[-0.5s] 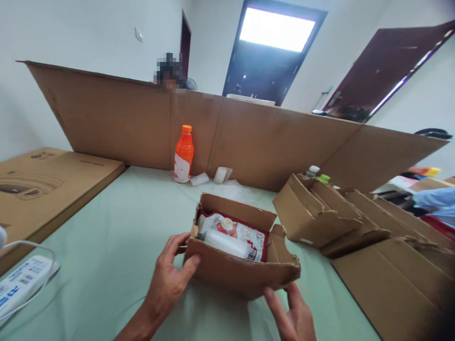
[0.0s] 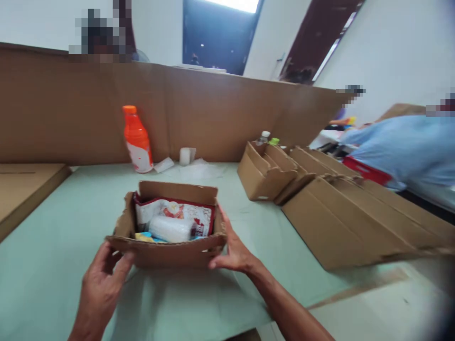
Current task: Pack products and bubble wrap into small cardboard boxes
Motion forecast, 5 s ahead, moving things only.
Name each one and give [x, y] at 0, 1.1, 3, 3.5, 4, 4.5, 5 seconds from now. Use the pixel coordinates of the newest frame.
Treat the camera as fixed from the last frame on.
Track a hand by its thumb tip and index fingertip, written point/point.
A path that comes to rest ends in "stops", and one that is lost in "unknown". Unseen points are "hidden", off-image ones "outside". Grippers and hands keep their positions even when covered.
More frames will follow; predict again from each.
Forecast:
small cardboard box with snack bags: [171, 230] [310, 230] [304, 228] stops
right hand: [211, 271]/[218, 204] [317, 278]/[352, 272] [251, 236]/[246, 233] [241, 266]/[233, 262] [224, 269]/[216, 268] [220, 268]/[213, 267] [219, 267]/[210, 265]

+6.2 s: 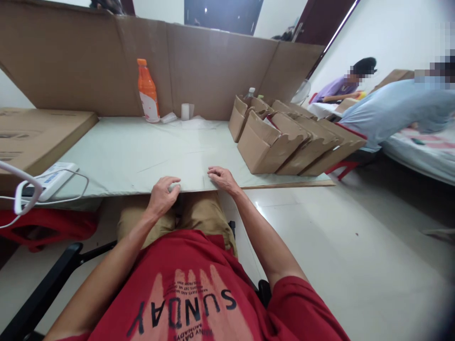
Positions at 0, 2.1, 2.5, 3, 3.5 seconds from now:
left hand: [178, 186]/[182, 182] outside [202, 173]/[202, 170] [195, 170]/[196, 171] [210, 163]/[212, 165]
right hand: [210, 175]/[206, 174] [210, 181]/[205, 180] [208, 190]/[204, 188] [278, 128]/[277, 129] [277, 129]/[276, 128]

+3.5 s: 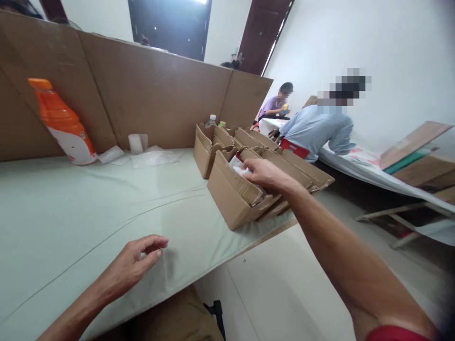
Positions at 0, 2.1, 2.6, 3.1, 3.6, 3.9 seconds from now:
large folded bubble wrap sheet: [240, 168] [115, 151] stops
small folded bubble wrap piece: hidden hidden hidden hidden [192, 108] [133, 153]
left hand: [164, 251]/[169, 243] [145, 196]/[145, 189] [145, 196]/[145, 193] [146, 196]/[147, 192] stops

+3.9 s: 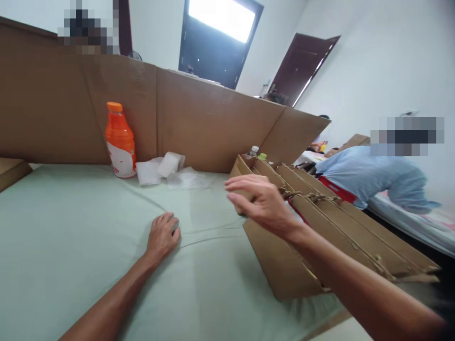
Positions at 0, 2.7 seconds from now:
right hand: [226, 192]/[220, 192] [353, 199]/[351, 202]

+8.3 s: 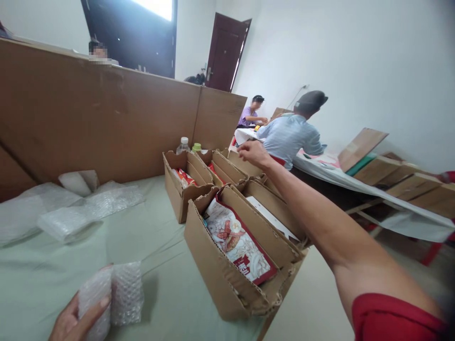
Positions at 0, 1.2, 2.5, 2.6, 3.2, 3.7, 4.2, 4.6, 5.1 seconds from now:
stack of bubble wrap pieces: [112, 296] [116, 279] [125, 278] [126, 276] [127, 268] [128, 266] [102, 264] [54, 193] [54, 193]
rolled bubble wrap piece: hidden hidden hidden [179, 161] [85, 198] [105, 195] stops
left hand: [107, 292]/[103, 270] [82, 293]/[111, 258] [86, 287]/[105, 271] [84, 289]/[104, 270] [74, 291]/[103, 262] [79, 285]/[103, 260] [64, 267]/[84, 251] [29, 224]/outside [33, 261]/[22, 236]
right hand: [231, 158]/[229, 158] [98, 305]/[95, 284] [164, 163]/[167, 159] [169, 159]/[173, 160] [64, 206]/[61, 206] [106, 208]/[108, 198] [105, 214]/[100, 212] stops

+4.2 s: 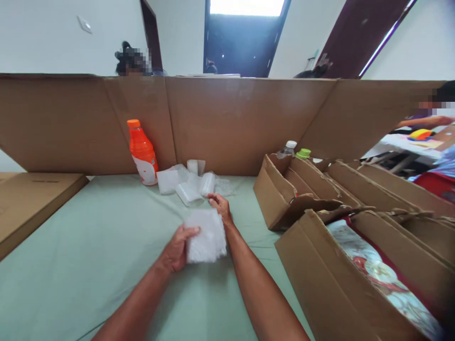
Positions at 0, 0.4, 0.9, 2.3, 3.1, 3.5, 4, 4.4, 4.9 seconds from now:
small cardboard box with snack bags: [352, 279] [352, 279] [352, 279] [352, 279] [352, 279] [352, 279] [352, 290] outside outside
stack of bubble wrap pieces: [205, 236] [185, 174] stops
left hand: [203, 225]/[205, 220] [181, 189]/[167, 181] [177, 212]/[175, 195] [155, 283]/[160, 256] outside [210, 310]/[214, 282] outside outside/[153, 304] outside/[110, 325]
right hand: [210, 199]/[206, 196] [212, 197]/[207, 195] [211, 198]/[207, 197] [202, 220]/[204, 210] outside outside [370, 314]/[364, 309] outside outside

